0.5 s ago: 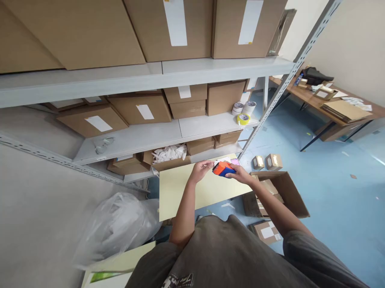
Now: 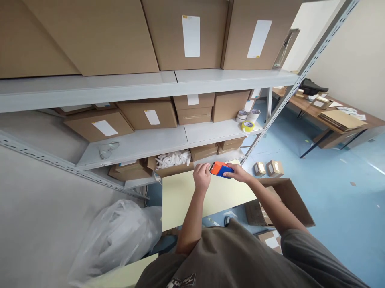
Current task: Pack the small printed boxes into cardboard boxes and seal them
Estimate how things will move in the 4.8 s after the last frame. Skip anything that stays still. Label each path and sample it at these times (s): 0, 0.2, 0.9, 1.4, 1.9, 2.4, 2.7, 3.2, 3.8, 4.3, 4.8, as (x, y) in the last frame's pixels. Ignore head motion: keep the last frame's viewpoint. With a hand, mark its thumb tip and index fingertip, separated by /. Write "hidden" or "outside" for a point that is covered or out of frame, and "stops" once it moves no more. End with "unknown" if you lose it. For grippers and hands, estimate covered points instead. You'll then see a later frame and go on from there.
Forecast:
orange and blue tape dispenser: (221, 170) (225, 165) (219, 129) (217, 132) (221, 131) stops
left hand: (208, 164)/(211, 165) (206, 158)/(210, 159) (211, 155)/(198, 149) (210, 161)/(202, 156) (211, 181)/(207, 174) (203, 208)/(194, 200) (182, 255)/(170, 248) outside outside outside outside
right hand: (223, 174)/(226, 172) (227, 168)/(230, 167) (224, 132)/(222, 128) (222, 133)/(220, 127) (222, 168)/(217, 163) (206, 188)/(198, 182) (191, 215)/(182, 208) outside outside outside outside

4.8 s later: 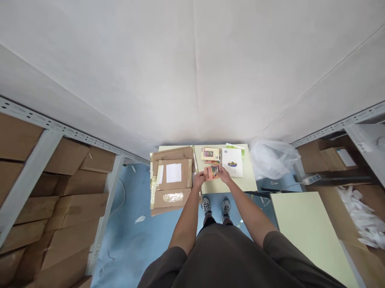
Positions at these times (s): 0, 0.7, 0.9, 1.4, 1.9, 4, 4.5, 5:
small pink printed box: (211, 172) (260, 181) (287, 201) (371, 277) outside (308, 218) (310, 196) (325, 196)
left hand: (209, 174)/(208, 174) (249, 181)/(246, 175) (284, 207)/(278, 198) (370, 279)/(362, 257) outside/(383, 256) (313, 217)/(309, 212) unknown
right hand: (215, 172)/(215, 166) (271, 194)/(272, 188) (299, 221)/(300, 216) outside outside (319, 232)/(316, 230) (320, 204)/(316, 202) (356, 252)/(357, 252)

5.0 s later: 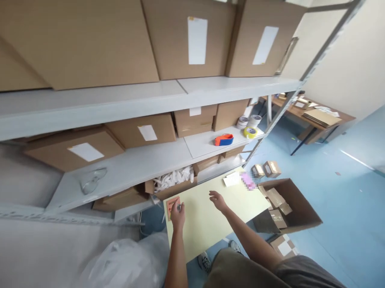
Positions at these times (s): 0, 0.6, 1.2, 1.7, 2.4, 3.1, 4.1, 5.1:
orange and blue tape dispenser: (224, 140) (224, 140) (223, 140) (238, 168) (243, 199) (247, 200) stops
left hand: (184, 203)/(182, 197) (217, 173)/(213, 167) (219, 183)/(214, 178) (214, 188)/(210, 180) (214, 208)/(210, 202) (190, 244)/(183, 237) outside outside
right hand: (209, 198)/(209, 193) (237, 154)/(233, 147) (226, 144)/(224, 141) (244, 174)/(240, 171) (247, 205)/(243, 200) (216, 206)/(211, 196) outside outside/(138, 282)

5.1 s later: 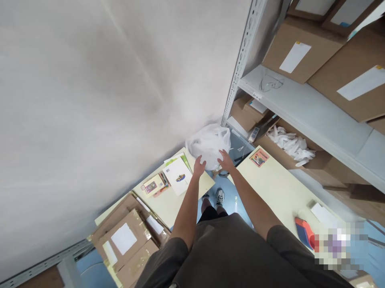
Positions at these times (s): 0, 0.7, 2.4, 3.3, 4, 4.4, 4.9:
white foam wrapping sheet: hidden hidden (319, 193) (267, 190) (264, 194) (260, 190) (263, 192)
right hand: (217, 160)/(218, 151) (205, 156)/(204, 151) (342, 207)/(329, 199) (282, 212)/(281, 215) (282, 219)/(286, 220) (264, 208)/(272, 202) (265, 170)/(266, 168)

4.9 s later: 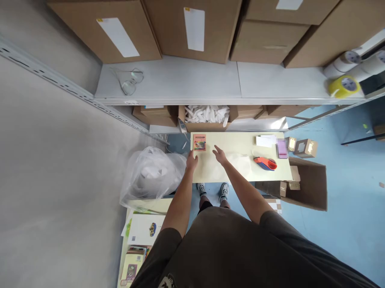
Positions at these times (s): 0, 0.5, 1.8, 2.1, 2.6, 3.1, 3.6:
small pink printed box: (199, 142) (192, 144) (211, 165) (215, 163) (225, 165) (226, 165) (218, 165)
white foam wrapping sheet: (224, 166) (224, 166) (224, 166) (231, 166) (233, 166) (234, 166) (225, 165)
left hand: (197, 156)/(194, 149) (190, 150)/(190, 148) (207, 171)/(206, 169) (210, 171)/(211, 166) (232, 180)/(232, 173) (232, 182)/(232, 173) (215, 171)/(215, 171)
right hand: (212, 150)/(213, 146) (195, 152)/(197, 146) (213, 175)/(210, 166) (215, 170)/(212, 168) (233, 168)/(231, 166) (227, 173)/(224, 170) unknown

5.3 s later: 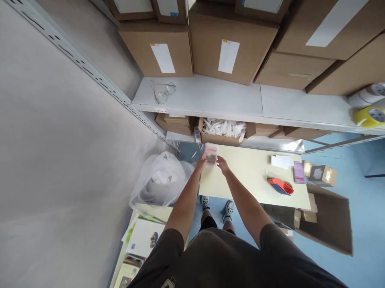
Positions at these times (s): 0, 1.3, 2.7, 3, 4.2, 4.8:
white foam wrapping sheet: (211, 154) (216, 162) (216, 162) (216, 162) (216, 162) hidden
flattened cardboard box with white label: hidden outside outside outside outside (273, 192)
left hand: (206, 159)/(207, 152) (184, 264)/(171, 259) outside outside outside/(176, 278) (227, 201)/(219, 175)
right hand: (215, 159)/(214, 156) (201, 235)/(191, 223) outside outside (240, 250)/(225, 226) (286, 198)/(278, 175)

